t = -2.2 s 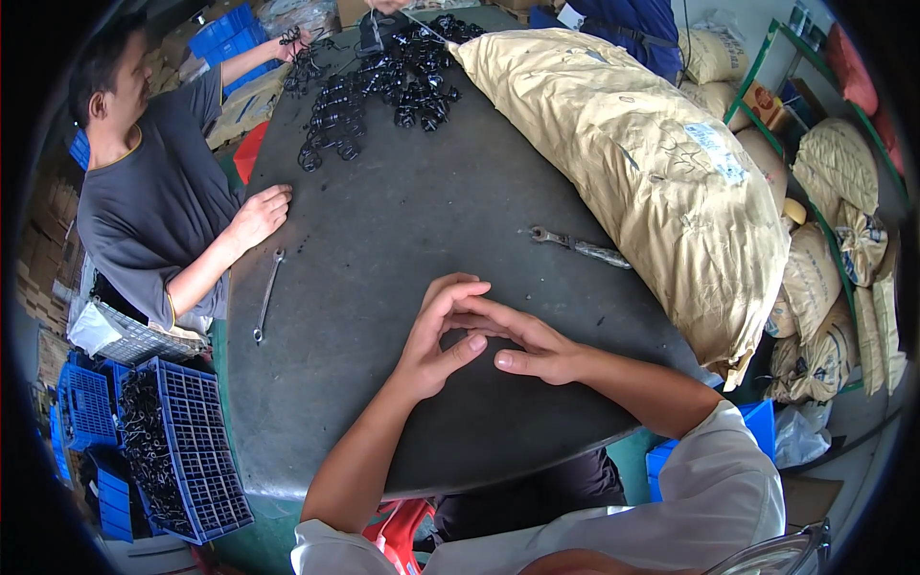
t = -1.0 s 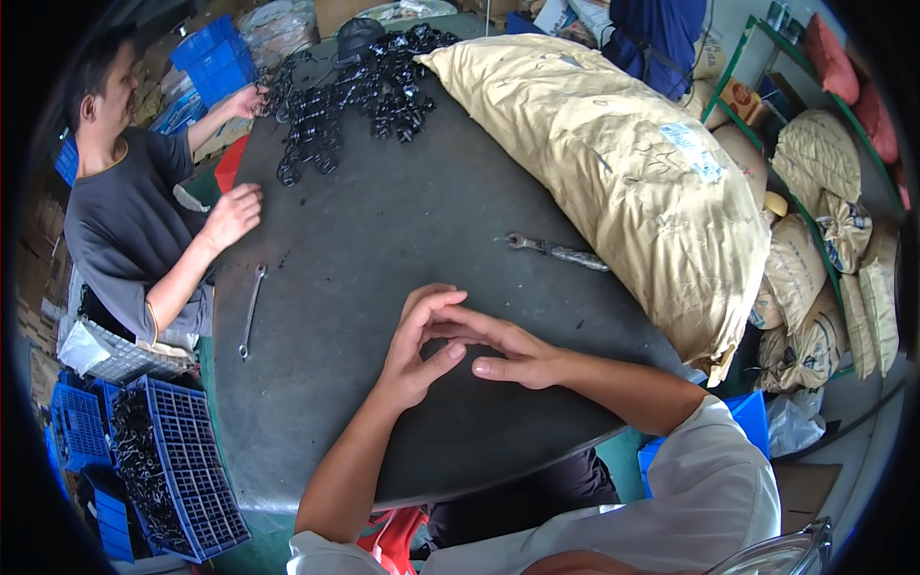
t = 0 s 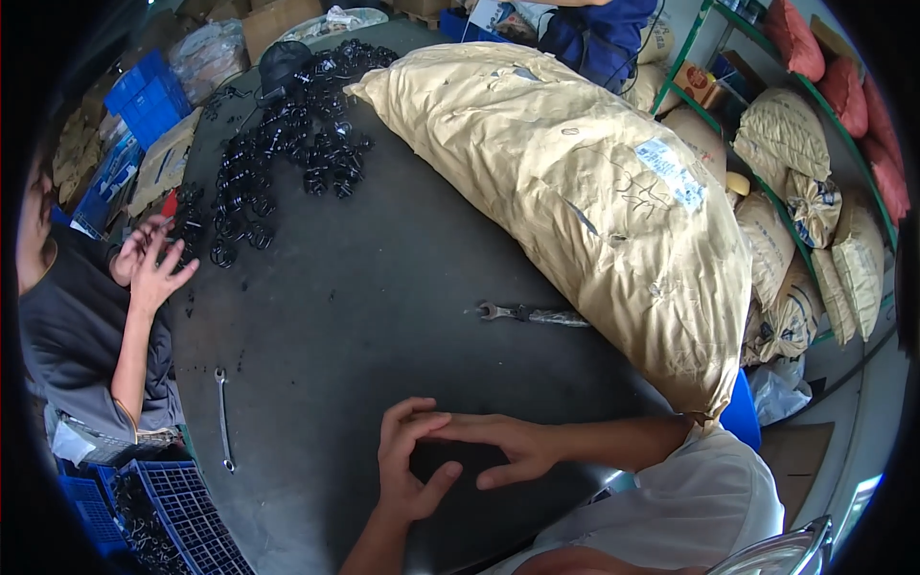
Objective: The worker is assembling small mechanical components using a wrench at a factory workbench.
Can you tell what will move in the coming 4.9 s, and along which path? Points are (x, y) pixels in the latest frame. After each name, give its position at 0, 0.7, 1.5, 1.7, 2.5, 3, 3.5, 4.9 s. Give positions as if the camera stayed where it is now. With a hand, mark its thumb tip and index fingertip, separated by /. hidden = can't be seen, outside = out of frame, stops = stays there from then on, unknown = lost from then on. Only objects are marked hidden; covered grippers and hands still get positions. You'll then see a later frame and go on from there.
left hand: (464, 465)/(443, 418) (450, 457)/(437, 427) (456, 448)/(447, 428) (447, 450)/(434, 428) (442, 443)/(427, 409) (435, 441)/(425, 415) (430, 444)/(429, 415) (427, 440)/(432, 412)

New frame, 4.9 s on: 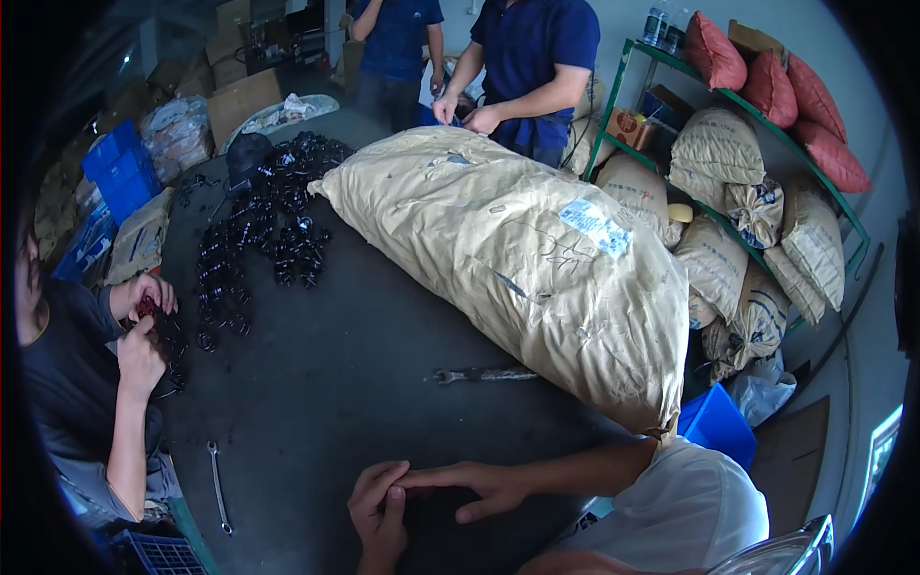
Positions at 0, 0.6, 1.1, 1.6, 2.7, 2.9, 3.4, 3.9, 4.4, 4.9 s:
right hand: (461, 523)/(398, 478) (456, 525)/(395, 479) (449, 530)/(391, 482) (456, 526)/(398, 480) (456, 525)/(399, 478) (459, 525)/(401, 478) (465, 519)/(405, 476) (468, 519)/(408, 477) (466, 518)/(407, 477) (462, 477)/(406, 479)

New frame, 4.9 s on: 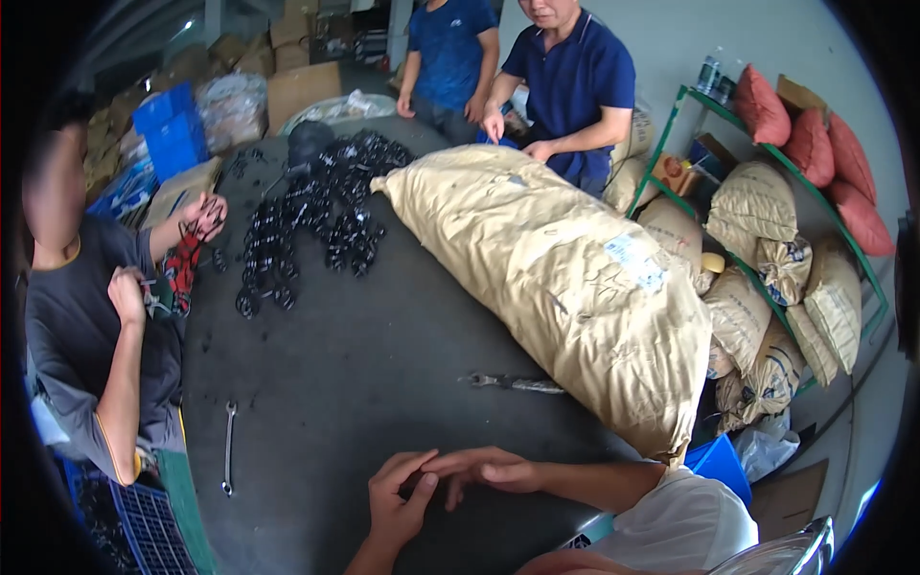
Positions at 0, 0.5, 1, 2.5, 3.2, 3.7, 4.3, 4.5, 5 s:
left hand: (436, 473)/(435, 452) (435, 466)/(434, 453) (411, 464)/(424, 456) (406, 452)/(417, 449) (377, 467)/(417, 443) (321, 462)/(399, 426) (317, 455)/(393, 422) stops
right hand: (487, 469)/(429, 465) (487, 456)/(426, 459) (486, 445)/(420, 449) (409, 447)/(381, 441) (419, 460)/(393, 445) (411, 473)/(402, 465) (413, 480)/(403, 471) stops

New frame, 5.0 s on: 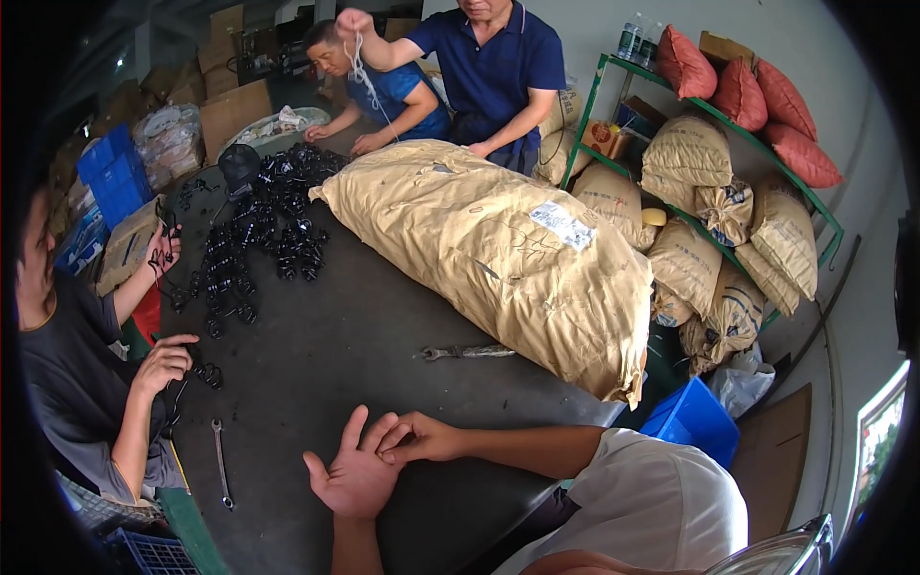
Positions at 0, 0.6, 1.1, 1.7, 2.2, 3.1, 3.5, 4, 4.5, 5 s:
left hand: (301, 449)/(360, 405) (304, 449)/(364, 406) (307, 445)/(364, 404) (306, 446)/(363, 405) (305, 445)/(363, 404) (305, 445)/(364, 406) (303, 433)/(352, 398) (303, 425)/(344, 395) (338, 428)/(380, 432) (333, 436)/(374, 448)
right hand: (389, 461)/(380, 457) (389, 460)/(378, 454) (389, 457)/(379, 450) (388, 458)/(381, 456) (388, 458)/(382, 456) (386, 458)/(380, 456) (492, 318)/(499, 296) unknown

